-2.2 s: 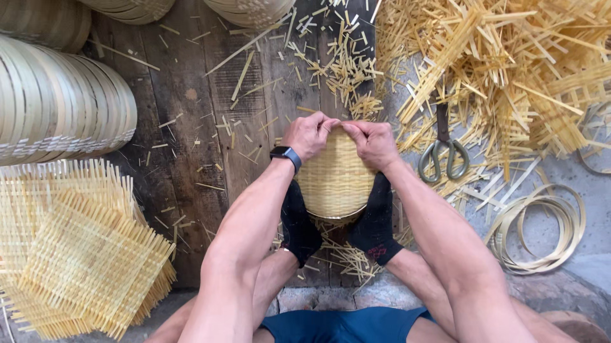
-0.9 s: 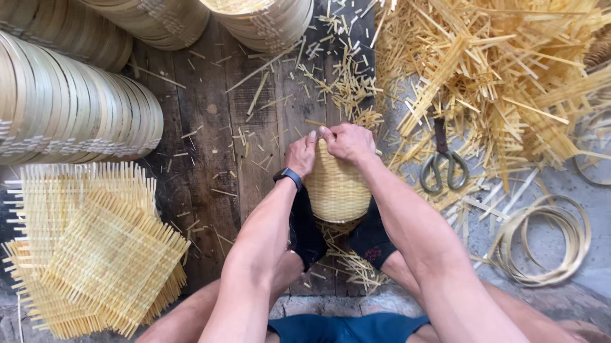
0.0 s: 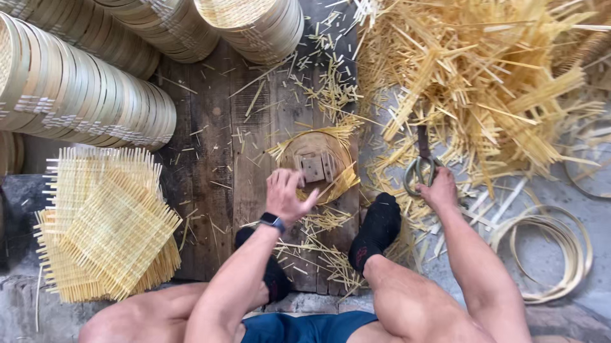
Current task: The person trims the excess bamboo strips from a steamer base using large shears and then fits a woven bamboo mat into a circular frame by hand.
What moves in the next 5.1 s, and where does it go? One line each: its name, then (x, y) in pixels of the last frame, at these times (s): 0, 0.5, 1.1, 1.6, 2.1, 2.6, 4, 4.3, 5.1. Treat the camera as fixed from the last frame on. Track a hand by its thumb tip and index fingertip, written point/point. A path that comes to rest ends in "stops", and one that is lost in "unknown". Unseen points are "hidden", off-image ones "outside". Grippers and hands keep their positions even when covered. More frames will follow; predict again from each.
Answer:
round woven bamboo tray: (315, 167) (322, 158) (318, 164) (322, 171) (323, 166) (324, 171) (324, 176) (323, 169) (331, 169)
round wooden mold with handle: (315, 166) (322, 158) (318, 164) (322, 171) (324, 167) (325, 171) (324, 176) (323, 169) (331, 169)
large metal shears: (424, 157) (420, 196) (379, 170) (385, 166) (387, 164) (386, 161) (376, 165) (375, 159) (379, 156)
left hand: (313, 193)/(299, 176) (335, 182)/(334, 162) (328, 187)/(333, 159) (335, 192)/(332, 150) (335, 193)/(326, 147) (318, 193)/(337, 155) (328, 197)/(349, 168) (345, 180)/(320, 144) (334, 183)/(350, 147)
right hand: (418, 185)/(437, 170) (404, 213)/(410, 224) (364, 186)/(377, 193) (393, 172)/(404, 168) (391, 169)/(403, 166) (386, 170)/(404, 163) (384, 168)/(397, 159) (377, 169)/(397, 160) (383, 170)/(402, 161)

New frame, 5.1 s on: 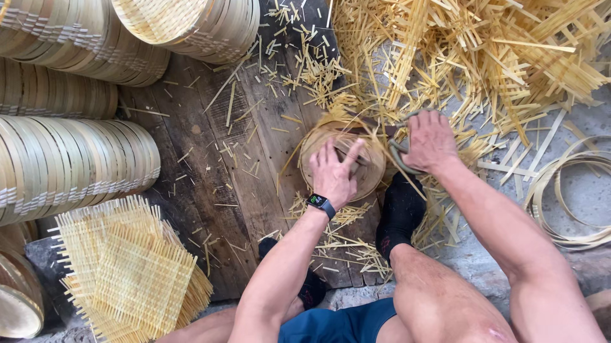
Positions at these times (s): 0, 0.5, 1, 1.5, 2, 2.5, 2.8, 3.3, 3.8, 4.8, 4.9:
round woven bamboo tray: (343, 162) (344, 159) (337, 158) (339, 162) (341, 156) (346, 162) (346, 163) (348, 163) (345, 160) (324, 160) (318, 163)
round wooden mold with handle: (343, 162) (344, 159) (337, 158) (339, 162) (340, 159) (345, 165) (344, 165) (347, 162) (345, 160) (380, 160) (407, 154)
large metal shears: (393, 131) (395, 130) (397, 131) (399, 131) (457, 106) (463, 109) stops
left hand: (350, 175)/(357, 133) (345, 180)/(350, 132) (359, 180)/(350, 135) (346, 189)/(366, 161) (331, 122)/(324, 111) (347, 124)/(338, 122) (300, 148)/(298, 148) (309, 165)/(308, 164) (330, 185)/(331, 182) (281, 151)/(297, 154) (275, 145)/(290, 160)
right hand: (402, 144)/(421, 127) (409, 140)/(423, 122) (412, 137)/(425, 128) (416, 134)/(425, 123) (437, 141)/(456, 123) (380, 148)/(385, 149) (378, 167)/(386, 161) (386, 163)/(386, 160) (382, 169)/(380, 174) (392, 178)/(392, 152) (422, 175)/(413, 149)

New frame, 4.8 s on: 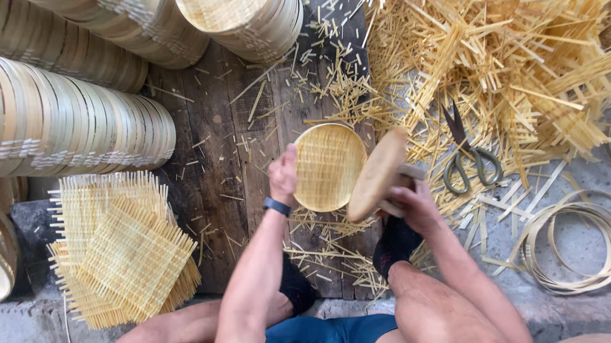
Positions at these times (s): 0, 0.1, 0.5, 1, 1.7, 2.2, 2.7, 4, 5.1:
round woven bamboo tray: (327, 167) (319, 170) (316, 164) outside outside outside stops
round wooden mold with handle: (380, 176) (406, 175) (429, 173) (430, 172) (405, 179) (374, 161) (377, 183) hidden hidden
square woven bamboo mat: (135, 257) (135, 257) (135, 257) (135, 257) (135, 257) (135, 257) (116, 276) (327, 173) (318, 179)
left hand: (287, 152)/(301, 158) (281, 146)/(291, 164) (353, 186)/(344, 164) (254, 49)/(265, 35) (235, 28)/(245, 16) (216, 89)/(209, 58) (176, 292)/(129, 268) (291, 178)/(286, 173) (263, 153)/(242, 141)
right hand: (389, 195)/(391, 172) (418, 196)/(411, 172) (441, 190)/(428, 175) (442, 190)/(431, 178) (420, 195)/(412, 179) (389, 184)/(382, 167) (410, 189)/(397, 173) (365, 168)/(375, 156) (567, 245)/(570, 243)

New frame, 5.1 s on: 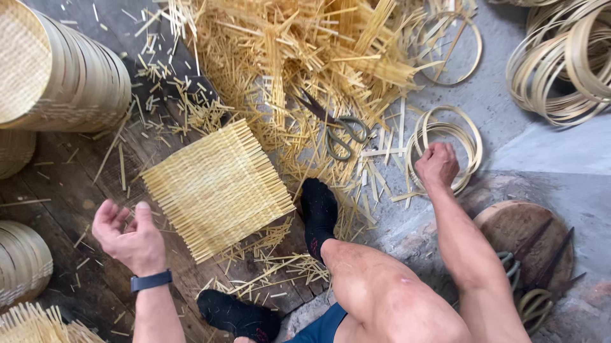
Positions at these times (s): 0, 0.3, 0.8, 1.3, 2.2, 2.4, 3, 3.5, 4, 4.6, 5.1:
thin bamboo hoop: (449, 148) (304, 166) (254, 294) (221, 252) (229, 227) (226, 217) (214, 199) (225, 196) stops
left hand: (144, 202)/(114, 201) (264, 213)/(253, 194) (132, 241)/(192, 262) (121, 235)/(156, 256) (152, 204)/(164, 221) (149, 210)/(170, 220) (159, 214)/(163, 214) (191, 218)/(184, 217) (194, 215)/(186, 216) (190, 217)/(184, 218) (201, 167)/(200, 160)
right hand: (425, 151)/(426, 149) (363, 174)/(358, 171) (182, 293)/(184, 280) (181, 213)/(188, 192) (246, 164)/(261, 186) (253, 153)/(253, 177) (252, 173)/(251, 164) (257, 174)/(257, 164) (257, 168)/(259, 161) (256, 171)/(258, 164) (233, 248)/(210, 217)

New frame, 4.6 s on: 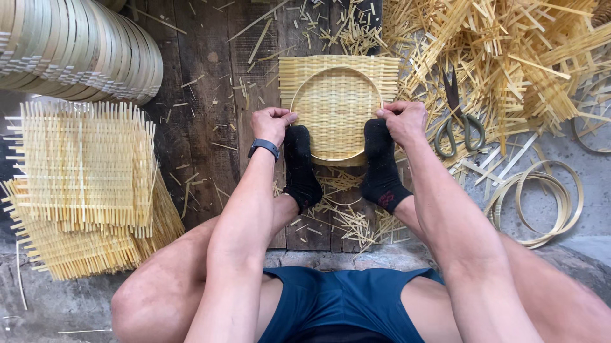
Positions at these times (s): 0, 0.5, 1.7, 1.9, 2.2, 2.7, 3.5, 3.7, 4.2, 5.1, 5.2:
round wooden mold with handle: hidden hidden hidden hidden (354, 97) (331, 121) (342, 130) (343, 127) (350, 130) stops
large metal shears: (456, 113) (456, 113) (456, 113) (456, 113) (456, 113) (440, 131) (395, 132) (416, 134) (402, 128) (399, 130) (404, 126)
square woven bamboo mat: (338, 111) (343, 101) (343, 102) (344, 106) (365, 110) (346, 109) (349, 122) (351, 117) (361, 119) stops
thin bamboo hoop: (336, 114) (343, 117) (340, 117) (339, 114) (350, 113) (331, 121) (342, 130) (343, 127) (350, 130) stops
left hand: (294, 115)/(288, 113) (339, 76)/(340, 68) (338, 66)/(333, 75) (344, 69)/(335, 73) (341, 128)/(346, 116) (355, 136)/(317, 93) (344, 158)/(356, 108) (362, 155)/(343, 100) (363, 154)/(357, 105) (371, 144)/(357, 104) (367, 147)/(359, 106)
right hand: (380, 110)/(385, 105) (318, 163)/(319, 124) (357, 71)/(357, 84) (421, 56)/(419, 57) (488, 132)/(492, 131) (438, 158)/(447, 146) (386, 143)/(391, 157) (406, 145)/(426, 145) (402, 137)/(422, 129) (406, 125)/(422, 123) (414, 124)/(425, 125)

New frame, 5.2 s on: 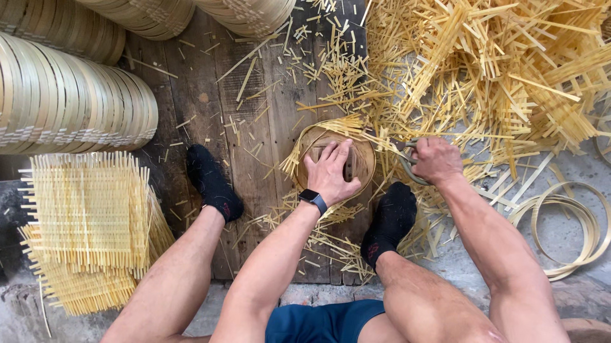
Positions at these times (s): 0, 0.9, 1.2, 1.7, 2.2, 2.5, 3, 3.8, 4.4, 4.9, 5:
large metal shears: (401, 149) (399, 149) (402, 146) (403, 149) (401, 148) (401, 145) (398, 147) (405, 143) (455, 131) stops
left hand: (355, 178)/(345, 136) (362, 177)/(345, 146) (354, 174)/(330, 133) (350, 187)/(346, 141) (361, 164)/(322, 135) (355, 172)/(336, 138) (353, 188)/(356, 152) (346, 200)/(358, 185) (337, 121)/(334, 120) (330, 127)/(325, 124) (308, 136)/(304, 135)
right hand: (409, 148)/(423, 148) (404, 152)/(423, 141) (407, 155)/(418, 140) (413, 158)/(424, 156) (404, 156)/(424, 150) (409, 151)/(420, 148) (406, 153)/(419, 146) (418, 149)/(425, 150) (383, 162)/(386, 159) (374, 166)/(382, 165) (373, 176)/(384, 175)

